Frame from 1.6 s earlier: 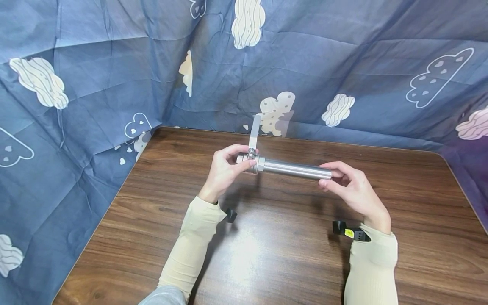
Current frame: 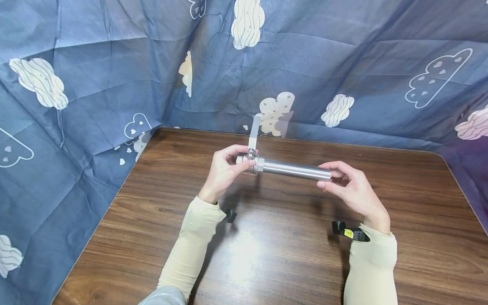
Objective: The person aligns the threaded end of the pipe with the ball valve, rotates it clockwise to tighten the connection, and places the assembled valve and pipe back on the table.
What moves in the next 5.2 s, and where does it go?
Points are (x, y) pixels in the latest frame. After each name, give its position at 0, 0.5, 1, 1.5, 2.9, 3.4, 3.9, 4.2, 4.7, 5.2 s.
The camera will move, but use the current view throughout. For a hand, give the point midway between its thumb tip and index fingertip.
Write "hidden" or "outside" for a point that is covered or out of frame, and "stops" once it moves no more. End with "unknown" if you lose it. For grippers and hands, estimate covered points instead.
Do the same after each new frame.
steel ball valve with lever handle: (252, 163) (253, 163) (253, 163) (253, 164) (260, 169) (264, 173) (259, 183) (258, 186) (258, 191) (258, 191)
threaded steel pipe: (297, 170) (297, 171) (297, 171) (298, 171) (302, 174) (307, 180) (297, 188) (295, 192) (295, 196) (294, 197)
left hand: (262, 157) (262, 157) (262, 158) (263, 158) (270, 166) (273, 175) (267, 186) (266, 190) stops
right hand: (327, 176) (327, 178) (327, 178) (328, 177) (331, 177) (332, 186) (322, 193) (320, 194) stops

